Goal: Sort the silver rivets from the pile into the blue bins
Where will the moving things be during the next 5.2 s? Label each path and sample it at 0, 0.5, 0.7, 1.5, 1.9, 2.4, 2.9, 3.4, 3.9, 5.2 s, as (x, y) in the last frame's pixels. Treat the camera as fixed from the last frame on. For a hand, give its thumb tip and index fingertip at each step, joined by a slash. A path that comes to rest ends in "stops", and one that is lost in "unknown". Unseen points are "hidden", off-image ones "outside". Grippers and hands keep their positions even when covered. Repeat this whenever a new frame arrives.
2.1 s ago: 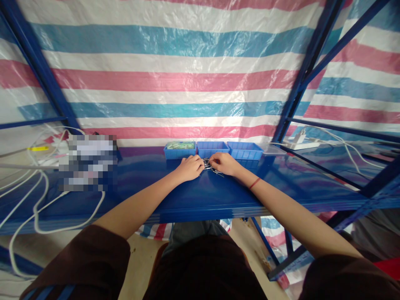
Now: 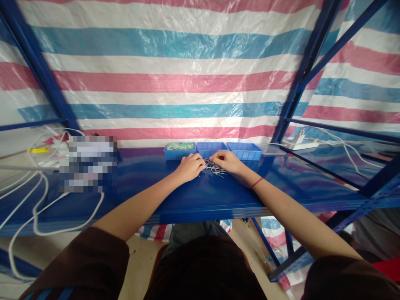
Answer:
silver rivet: hidden (208, 158) (206, 158) (208, 156) (243, 138) hidden hidden hidden hidden hidden
silver rivet: hidden hidden hidden hidden hidden hidden (210, 165) (208, 157) (207, 156) hidden
left hand: (206, 166)/(204, 168) (207, 159)/(206, 155) (206, 157)/(204, 156) (204, 155)/(204, 156) (202, 163)/(203, 158) (208, 168)/(207, 162) (207, 164)/(208, 159) (205, 161)/(204, 154) (205, 155)/(203, 154) (205, 168)/(204, 163)
right hand: (210, 159)/(213, 163) (206, 161)/(210, 167) (206, 159)/(208, 164) (210, 155)/(210, 159) (240, 137)/(241, 139) (214, 171)/(214, 169) (214, 168)/(213, 168) (213, 158)/(212, 161) (209, 157)/(210, 161) (234, 142)/(236, 140)

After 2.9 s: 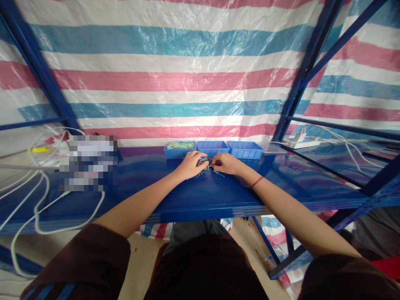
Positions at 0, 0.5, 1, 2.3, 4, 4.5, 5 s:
silver rivet: (211, 164) (208, 156) (207, 155) hidden hidden hidden hidden
left hand: (207, 163)/(208, 157) (205, 160)/(204, 153) (205, 154)/(203, 153) (205, 166)/(204, 162) (203, 167)/(202, 167) stops
right hand: (214, 167)/(213, 167) (213, 157)/(213, 159) (209, 156)/(210, 160) (235, 141)/(236, 139) unknown

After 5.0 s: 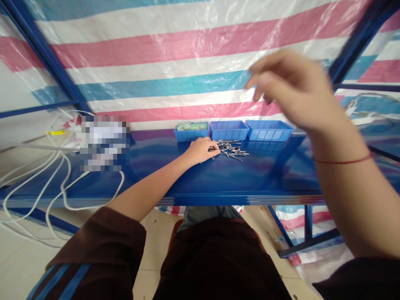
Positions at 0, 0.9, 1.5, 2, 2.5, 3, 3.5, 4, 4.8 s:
silver rivet: hidden (219, 139) (222, 131) hidden hidden hidden hidden hidden hidden
left hand: (219, 151)/(218, 152) (219, 137)/(219, 137) (215, 135)/(216, 136) (219, 150)/(220, 147) (221, 148)/(222, 150) (222, 139)/(222, 139) (219, 135)/(220, 136) (218, 137)/(218, 134) (219, 147)/(219, 149)
right hand: (241, 100)/(235, 107) (219, 143)/(218, 144) (224, 133)/(226, 135) (258, 118)/(260, 121) (229, 146)/(227, 149) (222, 144)/(221, 147) (222, 142)/(221, 144) (227, 132)/(228, 139) (235, 132)/(236, 136)

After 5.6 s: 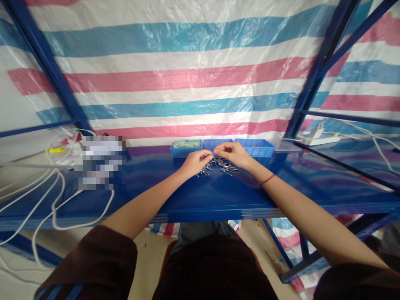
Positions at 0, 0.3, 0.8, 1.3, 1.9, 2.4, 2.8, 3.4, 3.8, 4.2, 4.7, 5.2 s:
silver rivet: (214, 153) (214, 154) (220, 145) hidden hidden hidden hidden hidden hidden hidden hidden hidden
silver rivet: hidden hidden hidden hidden hidden hidden (218, 152) (217, 150) (222, 142) hidden hidden hidden
left hand: (212, 157)/(214, 157) (214, 157)/(214, 157) (213, 157)/(211, 151) (214, 168)/(210, 159) (223, 172)/(221, 159) (221, 164)/(218, 155) (216, 154)/(217, 155) (215, 149)/(217, 149) (213, 151)/(213, 147) (216, 161)/(217, 159) (214, 162)/(214, 159) (213, 153)/(214, 154)
right hand: (214, 152)/(214, 153) (214, 154)/(213, 154) (222, 144)/(222, 150) (228, 149)/(232, 154) (220, 168)/(222, 167) (226, 159)/(223, 161) (218, 153)/(218, 155) (216, 153)/(217, 154) (224, 142)/(224, 144) (246, 138)/(244, 134) (218, 160)/(216, 162) (218, 153)/(219, 155)

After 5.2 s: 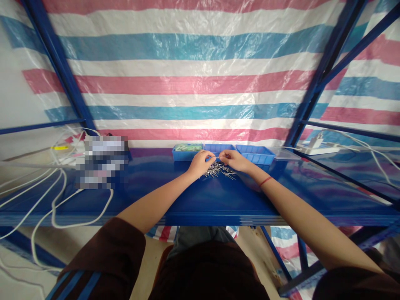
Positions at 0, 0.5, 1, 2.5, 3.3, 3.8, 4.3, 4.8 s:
left hand: (215, 158)/(215, 159) (215, 156)/(215, 156) (215, 157)/(215, 155) (218, 161)/(218, 159) (218, 157)/(218, 158) (217, 158)/(217, 158) (220, 173)/(217, 168) (218, 164)/(219, 164)
right hand: (219, 158)/(220, 160) (217, 158)/(217, 159) (221, 149)/(222, 152) (224, 160)/(221, 161) (221, 160)/(220, 161) (223, 152)/(224, 154) (254, 142)/(263, 137) (223, 162)/(221, 162)

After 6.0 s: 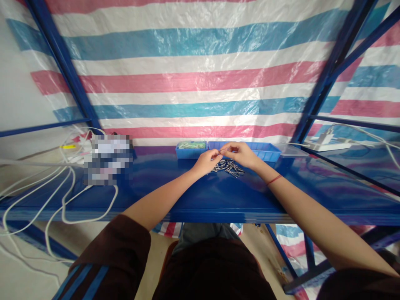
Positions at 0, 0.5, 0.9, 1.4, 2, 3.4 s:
silver rivet: (221, 153) (231, 144) hidden hidden hidden hidden
silver rivet: hidden hidden hidden hidden (223, 154) (256, 139)
left hand: (222, 156)/(222, 158) (223, 160)/(219, 153) (222, 168)/(221, 167) (221, 163)/(219, 164) (224, 155)/(220, 153) (226, 168)/(224, 165)
right hand: (222, 152)/(221, 153) (233, 143)/(232, 147) (258, 143)/(262, 141) (232, 156)/(231, 157) (222, 157)/(219, 157) (254, 140)/(254, 143)

